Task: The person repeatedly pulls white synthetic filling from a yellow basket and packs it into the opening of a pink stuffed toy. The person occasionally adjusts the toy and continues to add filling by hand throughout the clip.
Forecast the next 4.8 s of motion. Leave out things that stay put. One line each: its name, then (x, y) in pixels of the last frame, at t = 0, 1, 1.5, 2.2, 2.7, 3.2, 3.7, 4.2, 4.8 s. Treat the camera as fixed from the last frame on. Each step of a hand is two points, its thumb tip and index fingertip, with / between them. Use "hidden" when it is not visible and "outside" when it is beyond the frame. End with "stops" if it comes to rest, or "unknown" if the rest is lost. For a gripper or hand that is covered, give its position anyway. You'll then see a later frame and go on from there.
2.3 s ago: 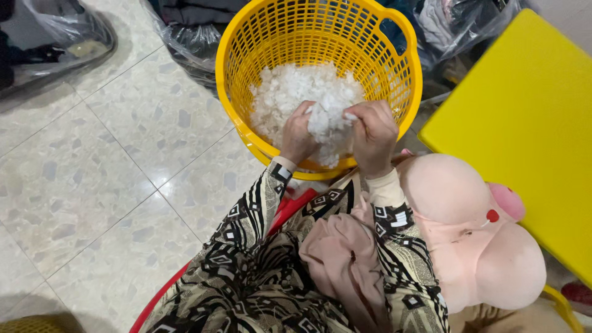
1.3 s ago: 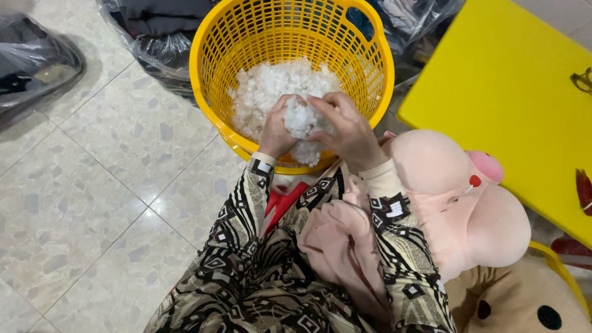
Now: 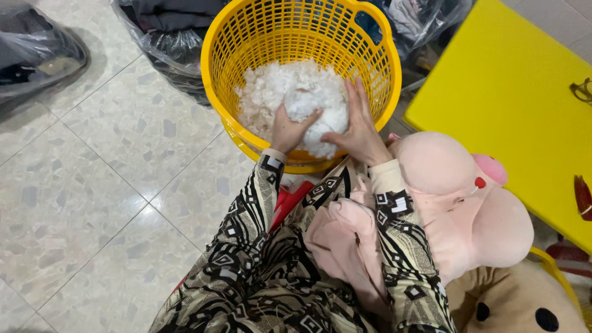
clump of white synthetic filling: (316, 118) (338, 112) (347, 122) (335, 124) (350, 127) (334, 111) (328, 124) (283, 107) (302, 111)
left hand: (321, 113)/(308, 92) (318, 94)/(321, 91) (308, 87)/(297, 66) (318, 96)/(324, 90) (306, 103)/(288, 76) (348, 145)/(318, 77) (329, 132)/(325, 105) (291, 114)/(267, 84) (315, 121)/(295, 87)
right hand: (322, 138)/(349, 80) (341, 122)/(344, 100) (343, 117)/(354, 96) (337, 120)/(337, 109) (349, 117)/(356, 109) (371, 114)/(337, 98) (340, 109)/(341, 106) (336, 104)/(351, 73) (303, 127)/(307, 103)

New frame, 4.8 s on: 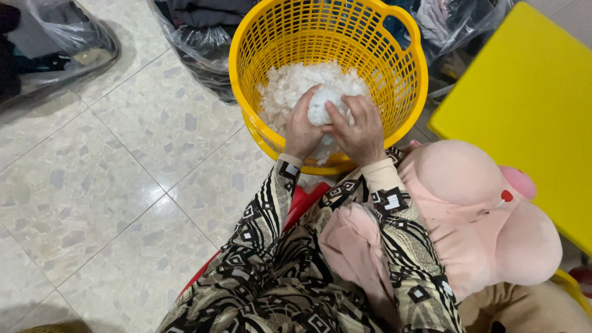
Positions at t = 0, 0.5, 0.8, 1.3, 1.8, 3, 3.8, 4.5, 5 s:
clump of white synthetic filling: (324, 111) (338, 124) (317, 115) (332, 113) (347, 128) (351, 136) (357, 129) (348, 109) (337, 115)
left hand: (336, 122)/(318, 86) (328, 118)/(327, 100) (320, 111)/(302, 89) (335, 123)/(329, 87) (341, 120)/(337, 102) (354, 123)/(363, 106) (330, 110)/(321, 76) (345, 123)/(337, 87) (329, 125)/(324, 97)
right hand: (324, 127)/(330, 103) (374, 124)/(374, 125) (384, 94)/(384, 75) (321, 149)/(347, 85) (341, 123)/(354, 99) (349, 126)/(356, 108) (351, 121)/(368, 102) (361, 112)/(369, 91) (391, 112)/(393, 111)

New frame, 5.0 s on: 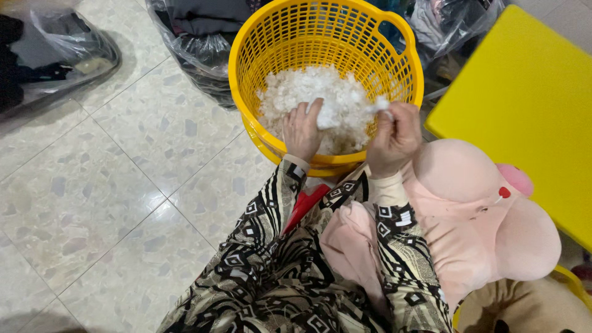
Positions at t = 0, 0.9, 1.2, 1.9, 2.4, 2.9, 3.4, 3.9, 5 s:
clump of white synthetic filling: (333, 117) (347, 111) (363, 127) (353, 131) (357, 135) (365, 139) (358, 138) (361, 137) (364, 134)
left hand: (326, 127)/(320, 99) (336, 110)/(332, 88) (343, 108)/(344, 95) (346, 107)/(350, 100) (327, 106)/(315, 70) (365, 149)/(373, 122) (356, 111)/(361, 108) (339, 115)/(336, 86) (341, 78)/(356, 59)
right hand: (384, 112)/(387, 111) (334, 130)/(362, 88) (354, 129)/(374, 101) (352, 132)/(361, 117) (360, 133)/(366, 121) (355, 134)/(365, 126) (361, 136)/(373, 124) (363, 135)/(375, 125) (368, 133)/(375, 125)

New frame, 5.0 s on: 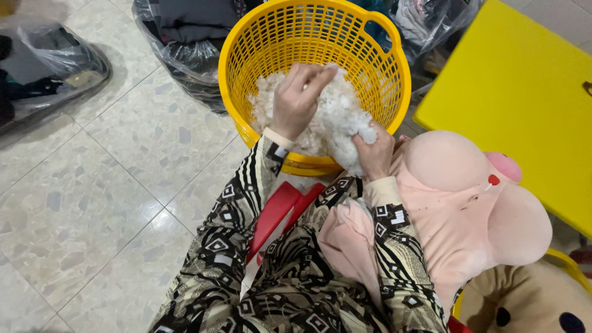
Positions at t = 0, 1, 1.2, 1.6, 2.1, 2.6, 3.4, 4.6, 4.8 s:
clump of white synthetic filling: (351, 135) (347, 137) (346, 138) (347, 137) (356, 121) (342, 124) (317, 136) (312, 139) (317, 140)
yellow plastic basket: (314, 80) (314, 80) (314, 80) (314, 80) (313, 87) (302, 87) stops
left hand: (324, 82)/(337, 63) (293, 105)/(298, 97) (295, 92)/(302, 87) (306, 102)/(305, 88) (316, 174)/(300, 170) (313, 135)/(300, 130) (317, 130)/(316, 120) (319, 133)/(316, 112) (321, 130)/(322, 123)
right hand: (355, 134)/(361, 126) (350, 132)/(358, 124) (348, 132)/(355, 126) (349, 129)/(355, 119) (361, 112)/(368, 103) (343, 116)/(354, 106) (322, 117)/(325, 114) (318, 125)/(315, 117) (325, 123)/(327, 122)

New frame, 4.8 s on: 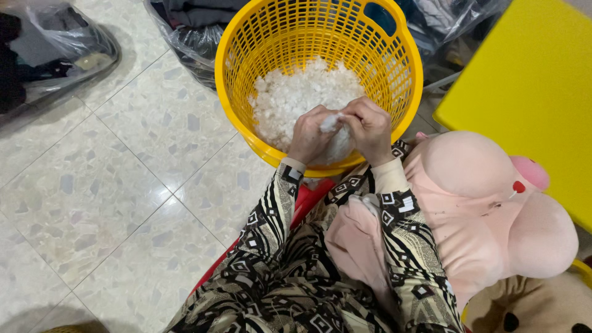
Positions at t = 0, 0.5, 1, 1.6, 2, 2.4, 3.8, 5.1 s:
clump of white synthetic filling: (335, 133) (344, 137) (315, 119) (333, 130) (337, 130) (300, 105) (334, 131) (342, 120)
left hand: (340, 123)/(341, 115) (342, 128)/(343, 118) (311, 109)/(304, 101) (344, 141)/(340, 104) (335, 125)/(335, 117) (299, 103)/(293, 94) (330, 127)/(329, 114) (347, 135)/(341, 102)
right hand: (345, 115)/(346, 114) (414, 86)/(418, 86) (355, 115)/(364, 82) (348, 121)/(344, 113) (391, 100)/(391, 95) (348, 126)/(368, 73) (401, 98)/(409, 97) (344, 127)/(352, 105)

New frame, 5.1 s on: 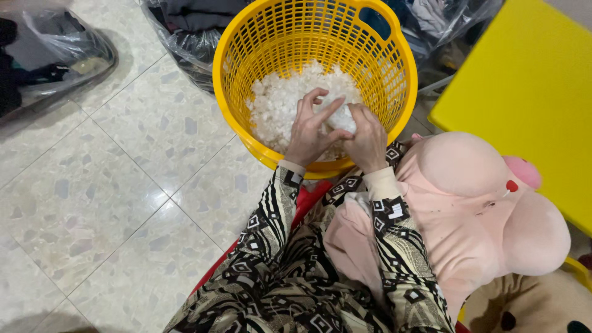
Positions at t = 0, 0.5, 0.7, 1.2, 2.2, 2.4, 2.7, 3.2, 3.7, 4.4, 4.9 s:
clump of white synthetic filling: (340, 120) (335, 122) (346, 118) (360, 119) (355, 124) (360, 127) (368, 121) (361, 130) (353, 133) (363, 127) (358, 133)
left hand: (345, 135)/(339, 103) (317, 112)/(318, 106) (293, 93)/(290, 84) (308, 115)/(286, 80) (304, 96)/(308, 88) (278, 92)/(280, 85) (302, 95)/(285, 68) (352, 137)/(354, 107) (340, 109)/(340, 108) (321, 100)/(299, 69) (341, 122)/(339, 114)
right hand: (342, 127)/(349, 106) (340, 127)/(343, 112) (345, 122)/(354, 115) (360, 119)/(369, 114) (360, 130)/(368, 121) (363, 132)/(375, 118) (374, 126)/(382, 118) (355, 135)/(365, 118) (348, 132)/(355, 122) (367, 131)/(372, 125) (354, 141)/(396, 100)

